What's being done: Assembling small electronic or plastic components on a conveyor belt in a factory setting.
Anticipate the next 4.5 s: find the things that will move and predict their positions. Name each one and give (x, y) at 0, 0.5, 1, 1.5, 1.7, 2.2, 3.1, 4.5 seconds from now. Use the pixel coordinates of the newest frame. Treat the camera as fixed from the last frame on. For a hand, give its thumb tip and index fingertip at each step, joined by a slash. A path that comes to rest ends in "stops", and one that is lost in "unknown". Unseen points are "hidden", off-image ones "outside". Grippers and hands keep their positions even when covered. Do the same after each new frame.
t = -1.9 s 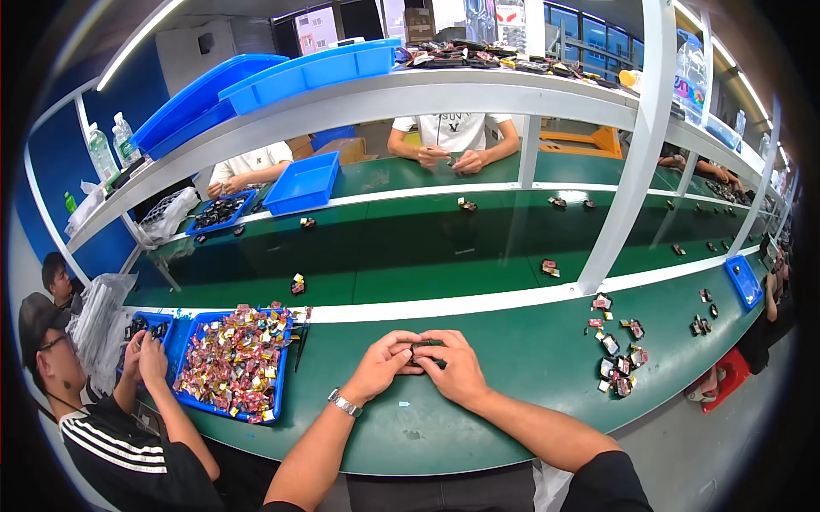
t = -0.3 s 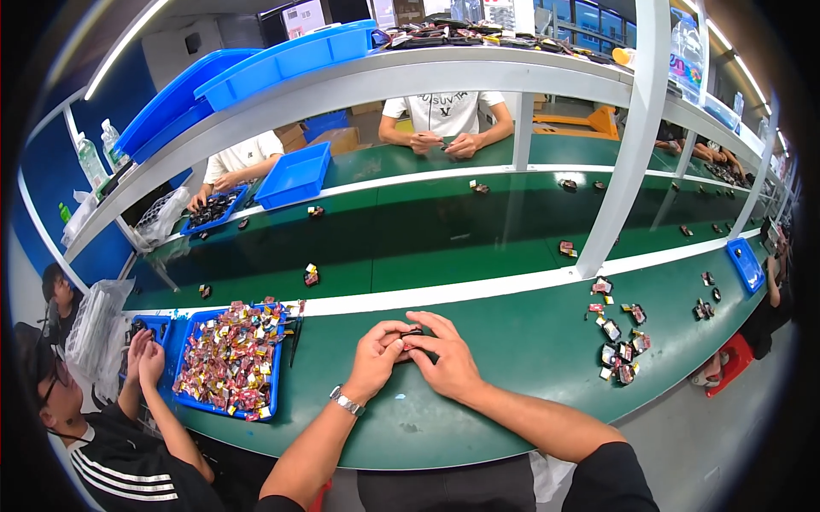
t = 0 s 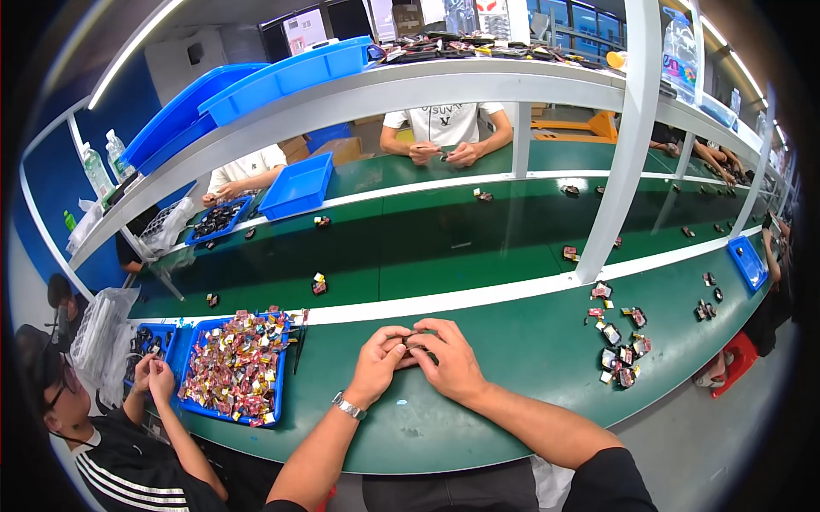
small black housing with red circuit board: (418, 344) (421, 347) (420, 348) (448, 273) (541, 258) stops
small black housing with red circuit board: (319, 284) (319, 284) (319, 284) (319, 284) (319, 284) (371, 313) (405, 351) (410, 354)
left hand: (404, 345)/(408, 333) (410, 347)/(413, 335) (412, 349)/(416, 335) (383, 326)/(383, 323) (365, 322)/(361, 320) (356, 317)/(358, 318) (401, 342)/(413, 330) (411, 355)/(421, 335)
right hand: (418, 352)/(413, 339) (420, 346)/(421, 340) (424, 343)/(423, 335) (465, 252)/(472, 249) (381, 274)/(396, 259) (400, 314)/(390, 289) (430, 360)/(425, 351) (423, 355)/(421, 351)

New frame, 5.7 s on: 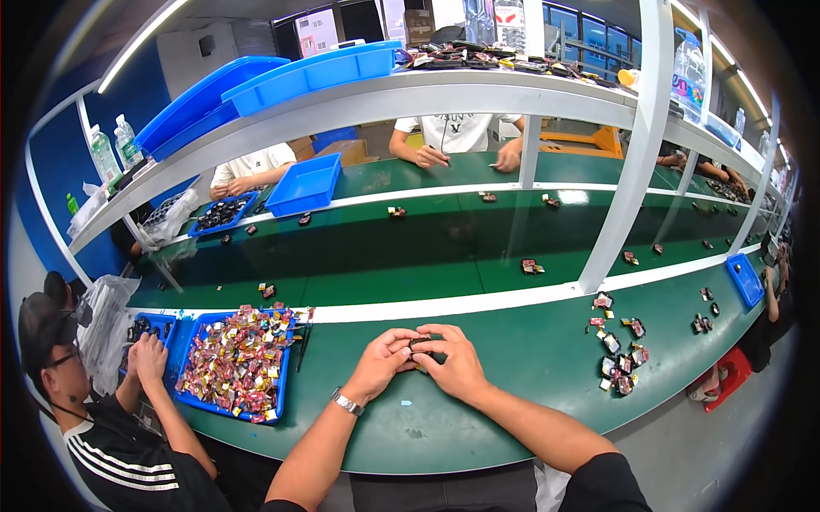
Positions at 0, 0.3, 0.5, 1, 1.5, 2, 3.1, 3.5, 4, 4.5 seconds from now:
small black housing with red circuit board: (420, 347) (416, 344) (417, 344) (417, 344) (416, 346) (412, 351) (429, 333) (452, 307) (475, 279) (475, 279)
small black housing with red circuit board: (266, 291) (266, 291) (266, 291) (266, 291) (266, 291) (266, 291) (266, 291) (266, 291) (220, 312) (313, 369)
left hand: (411, 349)/(416, 338) (407, 348)/(411, 335) (407, 349)/(411, 335) (407, 346)/(412, 332) (408, 344)/(413, 332) (408, 345)/(413, 336) (404, 341)/(405, 327) (428, 359)/(431, 356) (439, 360)/(436, 347) (397, 329)/(404, 327)
right hand: (420, 357)/(416, 348) (418, 357)/(412, 347) (418, 357)/(413, 346) (420, 351)/(416, 341) (420, 350)/(418, 341) (418, 352)/(419, 344) (430, 324)/(434, 317) (412, 270)/(419, 253) (328, 291)/(338, 272) (441, 332)/(435, 302)

